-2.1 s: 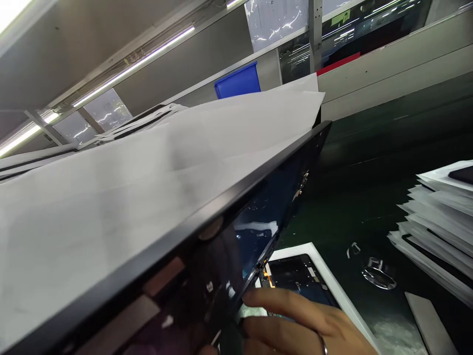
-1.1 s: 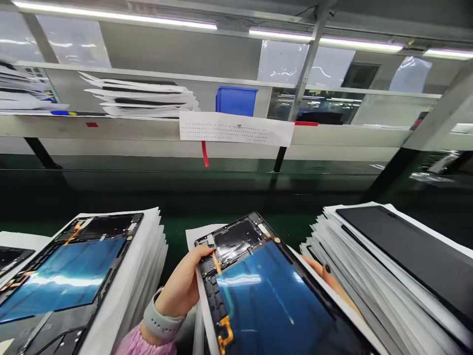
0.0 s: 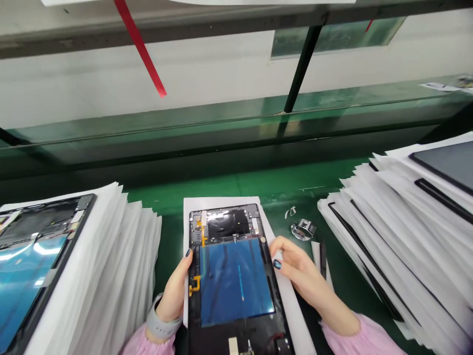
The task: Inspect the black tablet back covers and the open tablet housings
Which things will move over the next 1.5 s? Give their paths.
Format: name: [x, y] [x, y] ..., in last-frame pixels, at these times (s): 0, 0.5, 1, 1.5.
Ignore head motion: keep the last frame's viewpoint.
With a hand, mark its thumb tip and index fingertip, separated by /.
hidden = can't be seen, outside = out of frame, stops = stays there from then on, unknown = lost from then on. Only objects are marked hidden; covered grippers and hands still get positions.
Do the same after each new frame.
black tablet housing with blue film: [235, 286] [248, 286] [251, 276] [246, 277]
white protective sheet: [240, 284] [252, 285] [254, 280] [250, 287]
left hand: [195, 249]/[206, 245] [204, 253]/[224, 255] [213, 247]/[218, 236] [212, 255]/[200, 229]
right hand: [273, 258]/[272, 260] [270, 255]/[274, 271] [271, 247]/[269, 224] [270, 249]/[268, 223]

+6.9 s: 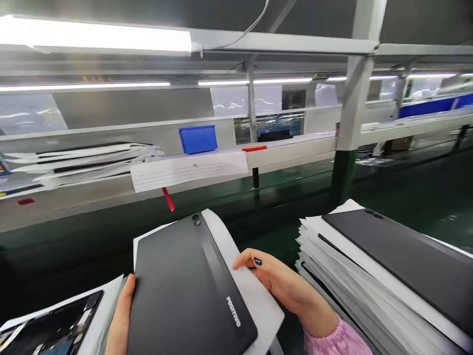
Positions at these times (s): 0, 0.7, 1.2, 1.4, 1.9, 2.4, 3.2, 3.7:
black Positivo tablet back cover: [188, 294] [207, 309] [210, 306] [212, 303] [205, 306] [213, 306] [216, 279] [220, 293]
white protective sheet: [214, 286] [203, 308] [212, 320] [215, 324] [208, 333] [196, 314] [213, 267] [219, 274]
left hand: [140, 275]/[164, 276] [153, 278]/[165, 269] [165, 278]/[181, 268] [164, 280]/[181, 270] [169, 277]/[183, 267] [193, 287]/[192, 270] [193, 290]/[203, 284] [192, 299]/[206, 292]
right hand: [249, 262]/[238, 271] [231, 269]/[230, 276] [230, 271]/[228, 277] [230, 261]/[226, 269] [228, 265]/[225, 267] [215, 278]/[213, 278] [236, 262]/[236, 254] [238, 264]/[237, 264]

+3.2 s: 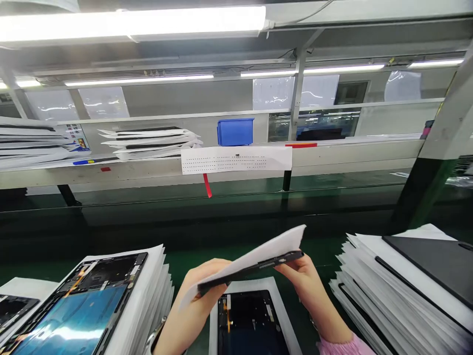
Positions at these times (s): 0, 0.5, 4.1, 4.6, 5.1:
black Positivo tablet back cover: [250, 271] [255, 286] [238, 314] [238, 315] [236, 312]
white protective sheet: [248, 258] [255, 267] [240, 302] stops
left hand: [229, 274]/[237, 272] [229, 282]/[242, 280] unknown
right hand: [272, 260]/[270, 252] [275, 263]/[271, 262] [299, 309]/[308, 301] [298, 310]/[306, 299] [292, 295]/[295, 282]

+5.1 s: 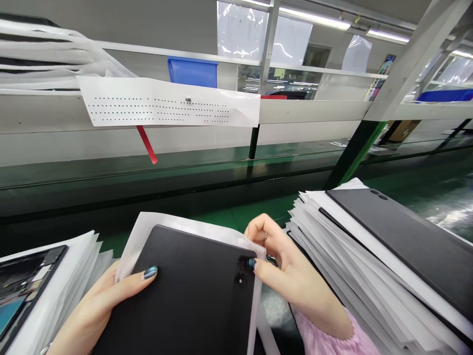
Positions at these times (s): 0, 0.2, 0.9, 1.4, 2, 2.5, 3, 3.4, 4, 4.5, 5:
black Positivo tablet back cover: [185, 296] [177, 298] [207, 228] [212, 223] [213, 219] [223, 211] [217, 216] [216, 218] [216, 217] [218, 216] [201, 241]
white protective sheet: [188, 283] [186, 288] [211, 250] [218, 250] [219, 244] [222, 236] [219, 241] [217, 245] [217, 242] [220, 240] [203, 271]
right hand: [250, 260]/[253, 247] [226, 238]/[217, 234] [235, 221]/[234, 221] [240, 216]/[234, 215] [240, 215]/[236, 214] [245, 212]/[242, 211] [240, 213]/[237, 216] [239, 214]/[237, 216] [240, 213]/[239, 216] [242, 213]/[239, 214] [232, 227]/[226, 225]

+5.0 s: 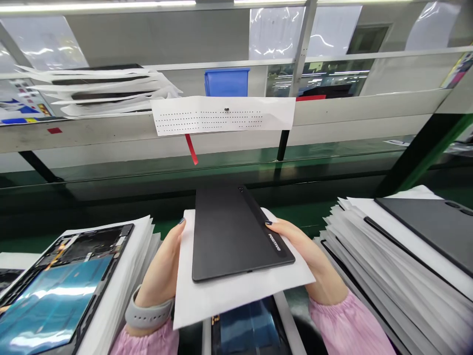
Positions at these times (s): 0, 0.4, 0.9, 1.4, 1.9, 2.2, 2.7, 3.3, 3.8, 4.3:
black Positivo tablet back cover: [235, 235] [228, 249] [212, 238] [245, 209] [213, 246] [204, 242] [198, 246] [216, 252] [223, 254] [238, 271]
white protective sheet: [236, 261] [230, 268] [210, 260] [209, 258] [207, 259] [196, 255] [193, 254] [208, 254] [223, 254] [239, 269]
left hand: [192, 222]/[212, 223] [193, 232]/[201, 229] [184, 232]/[192, 227] [187, 227]/[202, 218] [186, 224]/[203, 215] [175, 229]/[186, 220] [173, 228]/[185, 222] [176, 233]/[190, 220] [182, 239]/[197, 223] [197, 236]/[218, 227]
right hand: [263, 225]/[258, 224] [253, 235]/[248, 226] [249, 236]/[254, 242] [269, 225]/[264, 206] [239, 286]/[216, 282] [234, 282]/[222, 286] [229, 280]/[220, 288] [262, 227]/[260, 236] [258, 236]/[255, 206] [260, 240]/[251, 226]

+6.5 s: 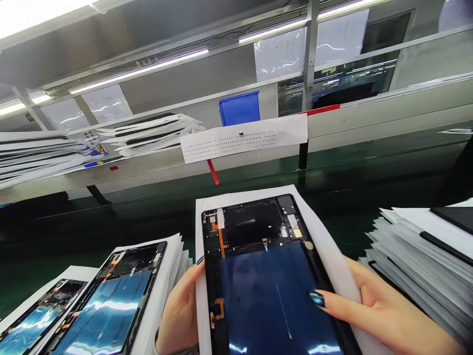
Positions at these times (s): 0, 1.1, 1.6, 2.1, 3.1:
black Positivo tablet back cover: [270, 291] [260, 251] [274, 304] [284, 342] outside
white protective sheet: [273, 281] [266, 252] [279, 304] [289, 341] outside
right hand: [310, 285]/[293, 252] [309, 296]/[291, 261] unknown

